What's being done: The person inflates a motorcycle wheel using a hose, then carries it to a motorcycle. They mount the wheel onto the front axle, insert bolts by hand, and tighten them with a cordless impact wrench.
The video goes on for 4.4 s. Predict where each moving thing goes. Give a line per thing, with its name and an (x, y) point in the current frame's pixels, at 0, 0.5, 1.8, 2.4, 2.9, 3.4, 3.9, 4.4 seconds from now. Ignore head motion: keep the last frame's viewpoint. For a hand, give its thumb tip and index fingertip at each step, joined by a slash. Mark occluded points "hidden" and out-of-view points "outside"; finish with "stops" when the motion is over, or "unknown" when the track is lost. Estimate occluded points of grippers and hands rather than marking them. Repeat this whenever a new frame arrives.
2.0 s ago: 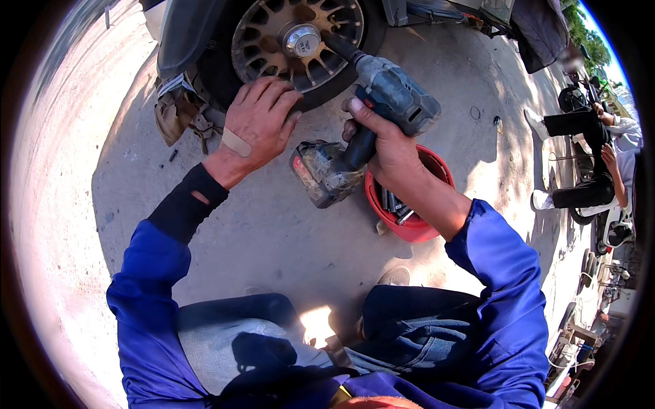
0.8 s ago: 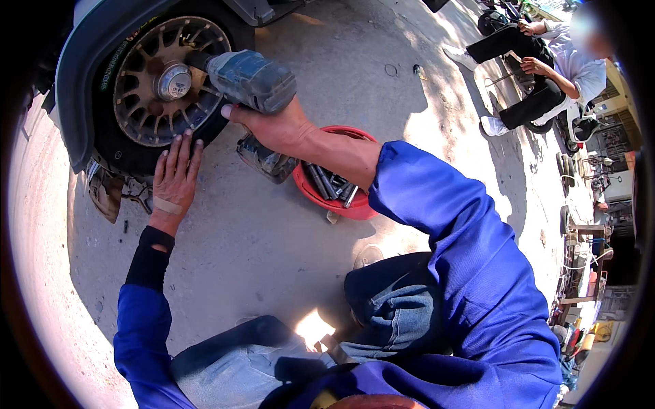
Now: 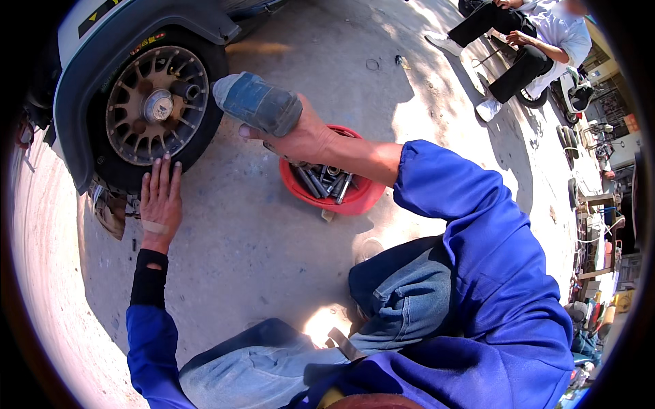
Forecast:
cordless impact wrench: (264, 112) (410, 158) (394, 216) stops
dark impact socket: (185, 90) (185, 90) (194, 90) (271, 187) (289, 184) hidden hidden hidden
left hand: (169, 187)/(176, 161) (174, 156)/(166, 125) (188, 103)/(197, 78) (282, 181)/(274, 189) (293, 190)/(287, 182) (301, 160)/(311, 149) (310, 155)/(319, 148) (307, 155)/(312, 152)
right hand: (243, 133)/(244, 110) (412, 169)/(412, 157) (370, 178)/(367, 176) (365, 181)/(362, 178) (364, 187)/(361, 181) (365, 184)/(365, 172) stops

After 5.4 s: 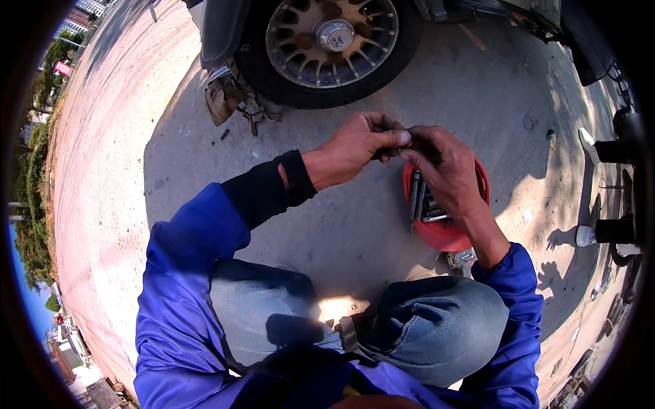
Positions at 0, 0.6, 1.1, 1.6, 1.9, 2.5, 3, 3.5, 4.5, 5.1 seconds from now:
small orange-tipped tool: (407, 145) (379, 26) (367, 17) (367, 18) (365, 13) (366, 12) (365, 17) (368, 17) hidden (367, 20)
left hand: (407, 135)/(404, 137) (293, 96)/(301, 94) (279, 104)/(287, 102) (283, 108)/(291, 106) (283, 109)/(293, 107) (287, 111)/(297, 111) (286, 113)/(296, 112) (292, 114)/(302, 113) (333, 196)/(331, 191) (317, 202)/(316, 197)
right hand: (408, 155)/(412, 136) (397, 32)/(399, 29) (383, 21)/(392, 25) (373, 22)/(390, 28) (374, 17)/(394, 29) (372, 15)/(393, 25) (375, 15)/(399, 27) (379, 11)/(399, 27) (384, 9)/(406, 18) (472, 192)/(472, 173)

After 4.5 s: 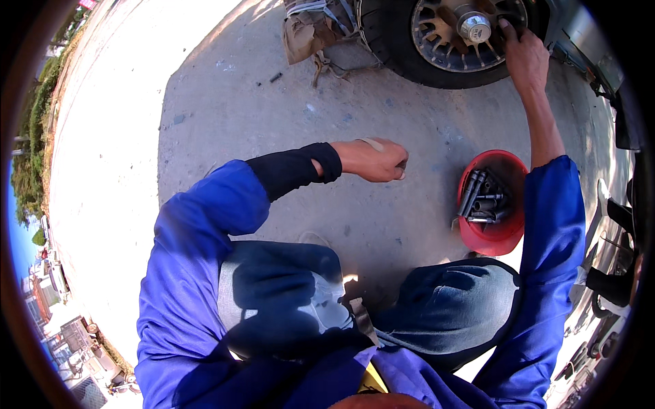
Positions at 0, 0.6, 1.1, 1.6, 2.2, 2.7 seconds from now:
red hard hat holding sockets: (492, 202) (496, 200) (525, 229) (536, 275) (545, 274) (545, 274)
left hand: (401, 174)/(395, 168) (380, 176)/(376, 170) (374, 174)/(368, 169) (366, 166)/(383, 145) (321, 202)/(349, 161) (319, 213)/(341, 172)
right hand: (499, 18)/(509, 32) (509, 203)/(512, 185) (541, 244)/(538, 230) (551, 283)/(567, 269) (448, 319)/(465, 303) (600, 272)/(597, 253)

